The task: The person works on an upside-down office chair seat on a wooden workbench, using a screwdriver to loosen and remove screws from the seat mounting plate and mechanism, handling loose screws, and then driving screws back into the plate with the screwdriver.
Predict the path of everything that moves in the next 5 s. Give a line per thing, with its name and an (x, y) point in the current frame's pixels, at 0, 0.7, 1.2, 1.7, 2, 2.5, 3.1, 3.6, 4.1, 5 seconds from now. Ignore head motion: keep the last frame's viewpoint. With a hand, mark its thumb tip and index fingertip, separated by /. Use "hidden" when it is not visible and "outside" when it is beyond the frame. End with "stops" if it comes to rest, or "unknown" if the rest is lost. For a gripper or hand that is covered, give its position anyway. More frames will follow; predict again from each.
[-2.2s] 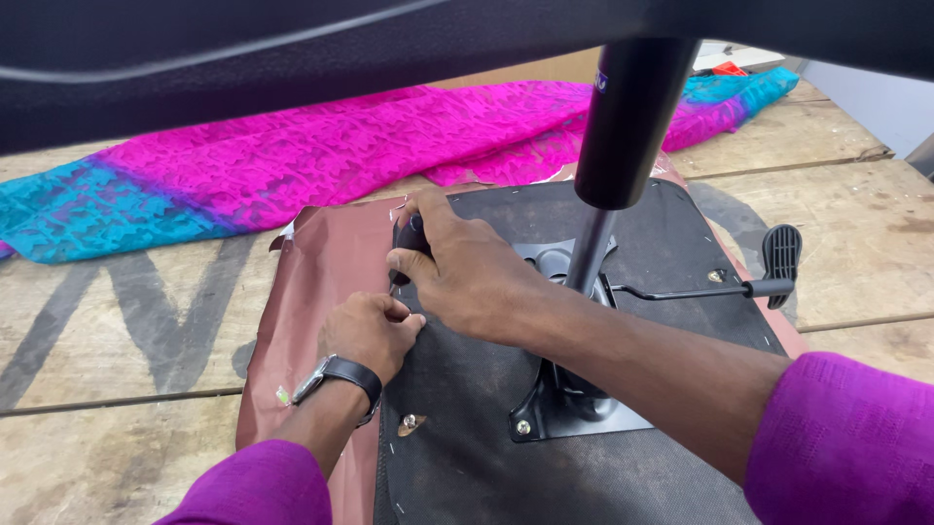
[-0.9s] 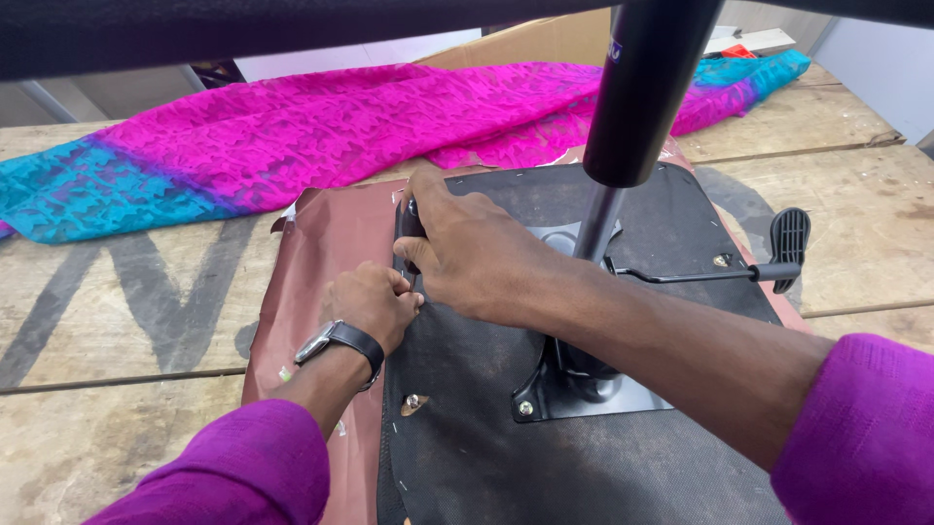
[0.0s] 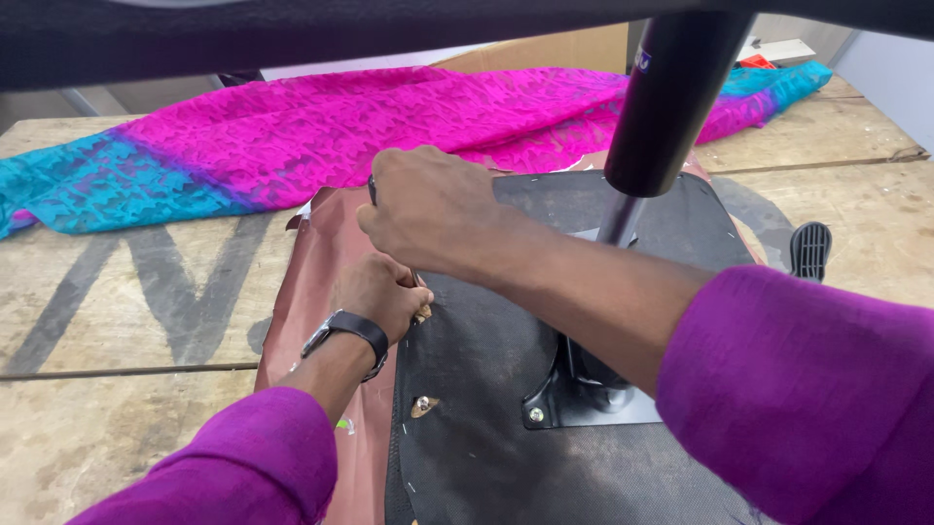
left hand: (428, 294)/(418, 297) (429, 290)/(421, 286) (423, 283)/(420, 287) (419, 246)/(399, 242) (409, 238)/(393, 238) (423, 231)/(408, 257) (417, 252)/(430, 237) (413, 242)/(397, 254) (406, 243)/(400, 265) (412, 271)/(415, 255)
right hand: (374, 209)/(390, 201) (380, 241)/(393, 197) (398, 235)/(387, 180) (380, 224)/(390, 170) (381, 218)/(393, 179) (391, 220)/(412, 168) (382, 217)/(384, 157) (379, 248)/(377, 181) (384, 237)/(379, 184) (386, 225)/(401, 179)

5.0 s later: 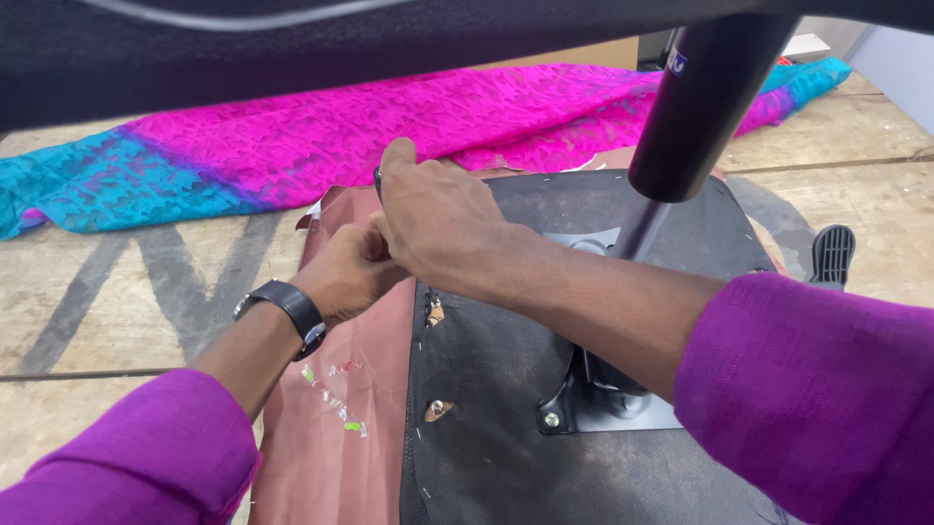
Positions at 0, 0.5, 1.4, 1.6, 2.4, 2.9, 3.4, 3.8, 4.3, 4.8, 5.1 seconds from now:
black-handled screwdriver: (397, 233) (436, 234) (511, 262) (515, 277) (473, 322) (456, 327) (450, 327) (449, 329) (451, 338) (441, 340) (457, 344)
left hand: (421, 265)/(424, 250) (437, 295)/(437, 294) (438, 294)/(430, 300) (440, 323)/(430, 305) (446, 407)/(438, 394) (448, 404)/(446, 397) (445, 401)/(439, 393) (448, 401)/(432, 395) (448, 399)/(424, 390) (452, 403)/(430, 377) (444, 403)/(437, 395)
right hand: (396, 219)/(411, 173) (424, 222)/(459, 181) (504, 247)/(535, 220) (503, 254)/(530, 227) (447, 301)/(487, 269) (436, 305)/(480, 286) (445, 305)/(472, 295) (426, 315)/(436, 269) (405, 315)/(424, 277) (425, 324)/(464, 283) (432, 322)/(427, 286)

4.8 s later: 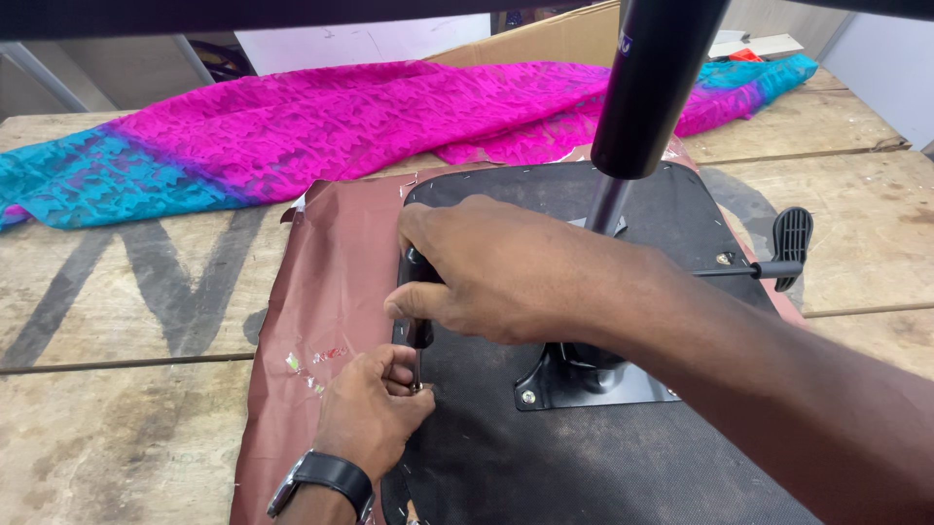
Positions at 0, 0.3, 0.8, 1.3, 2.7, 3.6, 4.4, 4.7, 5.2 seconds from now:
black-handled screwdriver: (420, 324) (436, 326) (447, 329) (430, 324) (440, 325) (425, 320) (418, 315) (432, 326) (432, 322)
left hand: (436, 391)/(415, 366) (428, 391)/(422, 384) (437, 389)/(416, 388) (433, 390)/(408, 391) (429, 387)/(422, 383) (431, 390)/(402, 383) (432, 390)/(403, 392) (424, 389)/(413, 385) (429, 394)/(414, 393)
right hand: (404, 307)/(444, 269) (409, 303)/(406, 271) (416, 306)/(491, 312) (400, 300)/(483, 301) (451, 321)/(435, 286) (435, 302)/(395, 273) (405, 294)/(372, 271) (417, 302)/(449, 297) (416, 302)/(457, 290)

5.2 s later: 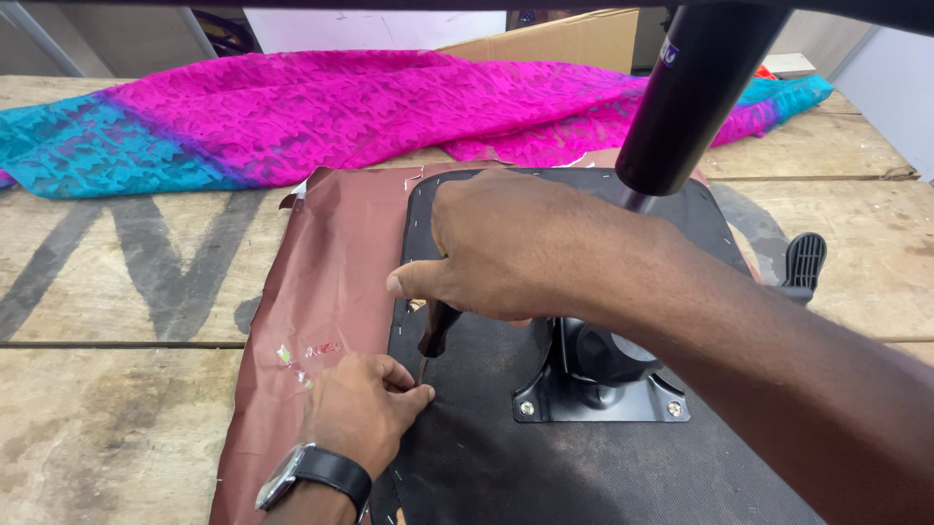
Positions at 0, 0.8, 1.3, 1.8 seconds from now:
black-handled screwdriver: (438, 324) (423, 318) (427, 317) (411, 315)
right hand: (422, 303)/(465, 292) (488, 314)/(448, 289) (399, 264)/(484, 283) (396, 283)/(454, 285)

